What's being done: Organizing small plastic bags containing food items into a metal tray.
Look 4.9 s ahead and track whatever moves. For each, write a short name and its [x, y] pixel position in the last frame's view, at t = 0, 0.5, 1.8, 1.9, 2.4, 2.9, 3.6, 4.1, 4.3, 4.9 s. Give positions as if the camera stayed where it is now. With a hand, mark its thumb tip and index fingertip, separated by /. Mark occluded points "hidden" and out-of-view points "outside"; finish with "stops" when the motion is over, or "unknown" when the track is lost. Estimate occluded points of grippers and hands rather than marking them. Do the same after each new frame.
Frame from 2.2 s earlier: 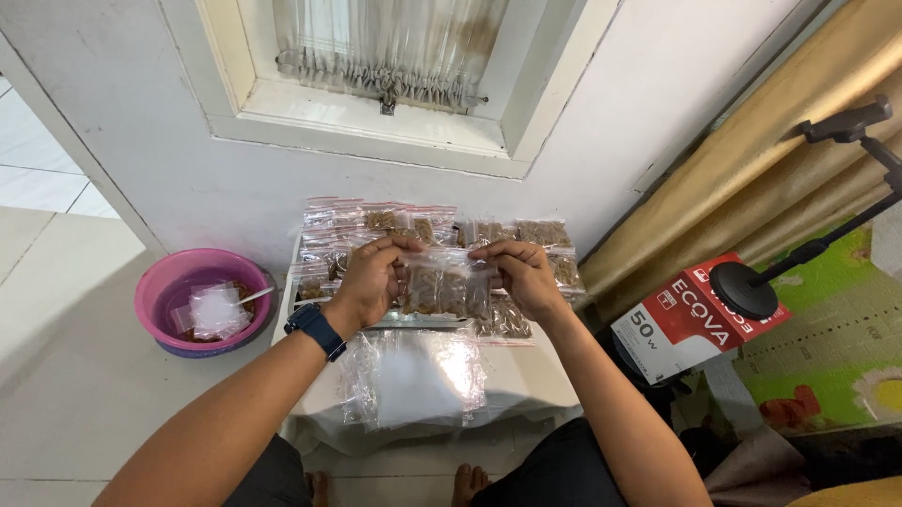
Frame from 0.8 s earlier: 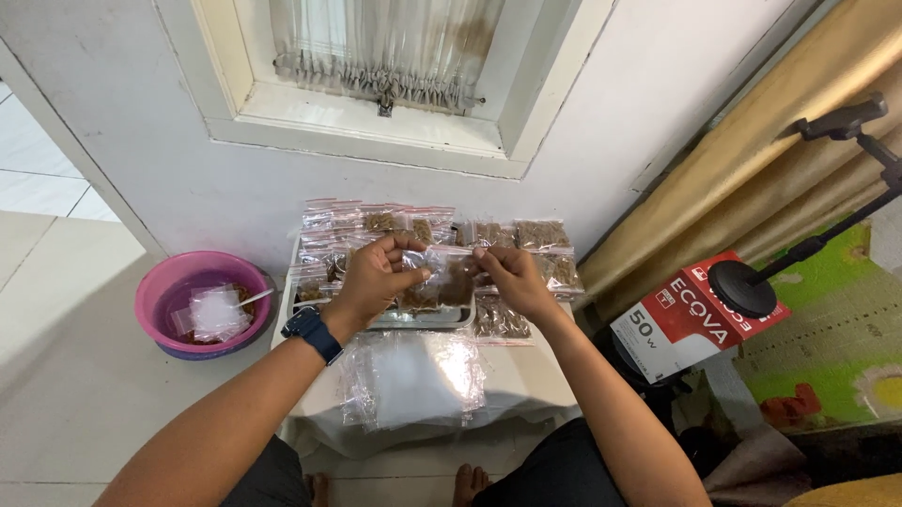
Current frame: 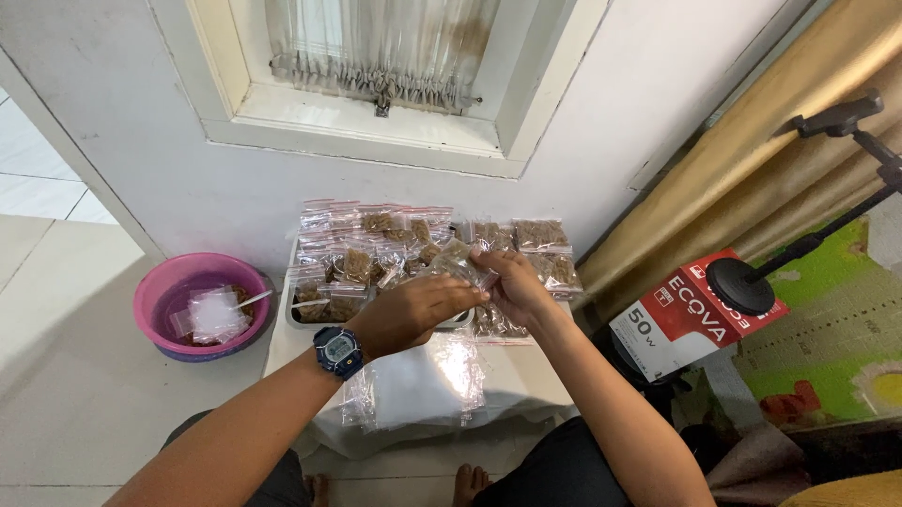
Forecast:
clear bag filled with brown food packets: [457, 268] [458, 254] [439, 256] [441, 256] [439, 258] [433, 262] [434, 270] [440, 271] [441, 269] [448, 275]
left hand: [439, 301]/[481, 296] [436, 283]/[405, 212] [423, 251]/[421, 248] [420, 251]/[418, 248] [432, 260]/[415, 250] [428, 267]/[411, 259] [422, 267]/[419, 260] [423, 269]/[423, 255] stops
right hand: [480, 253]/[479, 264] [496, 237]/[495, 244] [459, 251]/[466, 241] [457, 254]/[467, 243] [451, 261]/[464, 246] [447, 264]/[453, 250] [456, 271]/[461, 255] [461, 279]/[468, 234] [462, 276]/[471, 227] [471, 278]/[469, 246]

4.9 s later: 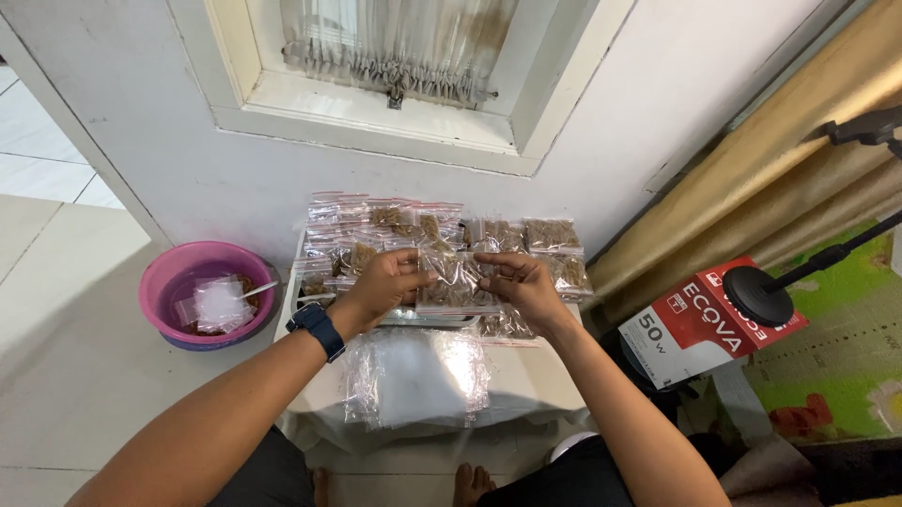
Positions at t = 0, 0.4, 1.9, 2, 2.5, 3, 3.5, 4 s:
clear bag filled with brown food packets: [457, 280] [514, 287] [566, 317] stops
right hand: [480, 284]/[478, 252] [532, 290]/[530, 263] [582, 319]/[576, 299] [581, 320]/[574, 300] [576, 325]/[569, 309] [568, 320]/[568, 311] [566, 319]/[573, 312] [565, 313]/[574, 302]

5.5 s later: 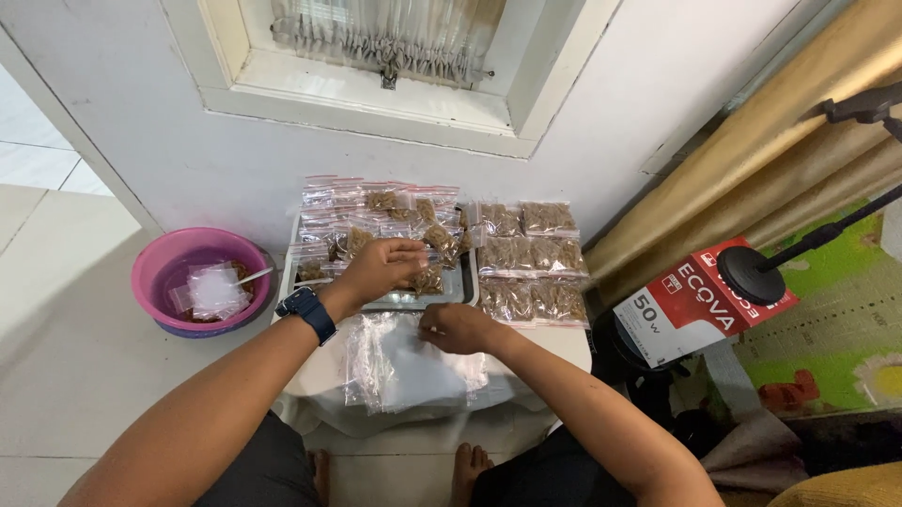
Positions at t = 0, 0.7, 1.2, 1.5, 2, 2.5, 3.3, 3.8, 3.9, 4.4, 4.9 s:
empty clear plastic bag: [423, 355] [459, 299] [455, 286] [452, 270] [442, 259] [444, 253] [435, 256] stops
left hand: [424, 267]/[423, 246] [412, 300]/[443, 272] [430, 273]/[431, 266] [417, 257]/[415, 256] [416, 250]/[412, 241] [417, 257]/[417, 250] [418, 251]/[417, 251] [418, 252]/[415, 253] [422, 249]/[420, 252] [418, 249]/[418, 247] [423, 255]/[424, 249]
right hand: [422, 338]/[428, 334] [439, 277]/[449, 299] [447, 261]/[446, 291] [505, 223]/[446, 272] [481, 256]/[467, 246] [484, 255]/[473, 245] [478, 243]/[480, 234] [468, 251]/[475, 236] [467, 251]/[473, 237] [464, 247]/[468, 241] [467, 265]/[475, 259]

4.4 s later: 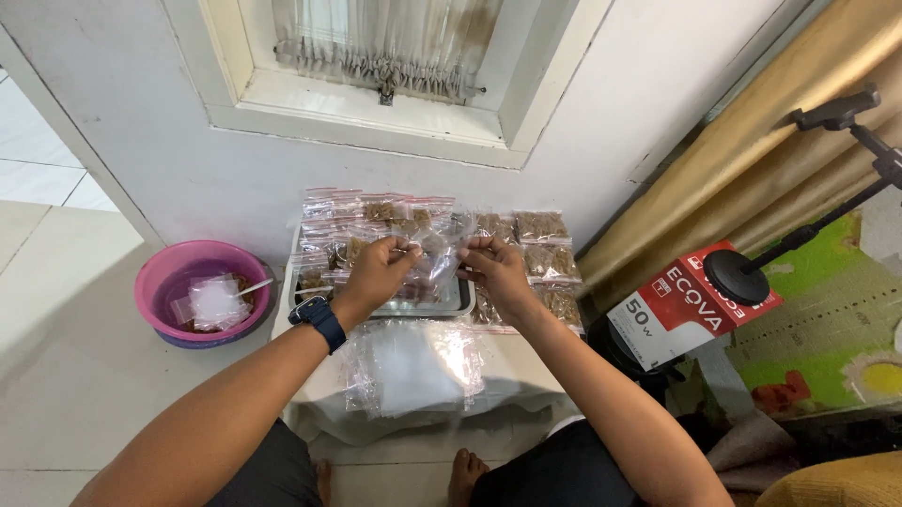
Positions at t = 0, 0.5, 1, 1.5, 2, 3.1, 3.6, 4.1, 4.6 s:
left hand: [417, 253]/[417, 251] [422, 258]/[423, 253] [408, 246]/[419, 246] [406, 242]/[422, 240] [415, 245]/[428, 242] [410, 240]/[426, 235] [419, 245]/[433, 240] [423, 251]/[432, 260] [424, 257]/[427, 268]
right hand: [462, 251]/[466, 245] [465, 268]/[473, 262] [457, 263]/[461, 264] [456, 264]/[462, 263] [455, 261]/[455, 256] [458, 261]/[457, 260] [460, 258]/[450, 248] [458, 269]/[435, 243] [461, 268]/[434, 241]

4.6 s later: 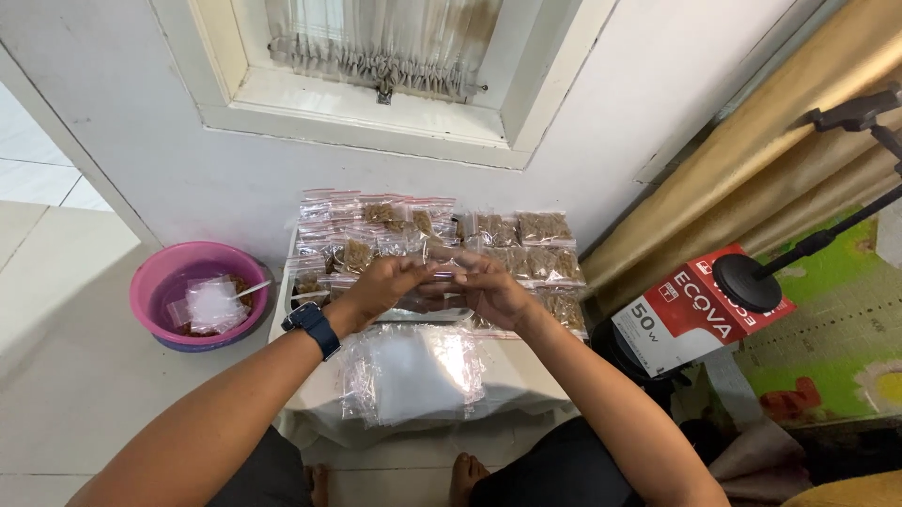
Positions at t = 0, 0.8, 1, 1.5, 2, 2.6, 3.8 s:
empty clear plastic bag: [434, 272] [416, 249] stops
small zip packet of brown food: hidden [424, 296] [424, 296] [424, 296] [418, 299] [462, 259] [467, 240]
left hand: [421, 262]/[425, 274] [409, 247]/[412, 251] [403, 240]/[404, 244] [397, 239]/[401, 248] stops
right hand: [458, 274]/[432, 247] [494, 237]/[477, 242] [478, 259]/[476, 260] [444, 304]/[426, 294] [426, 313]/[416, 303] [457, 279]/[460, 250] [467, 252]/[474, 239]

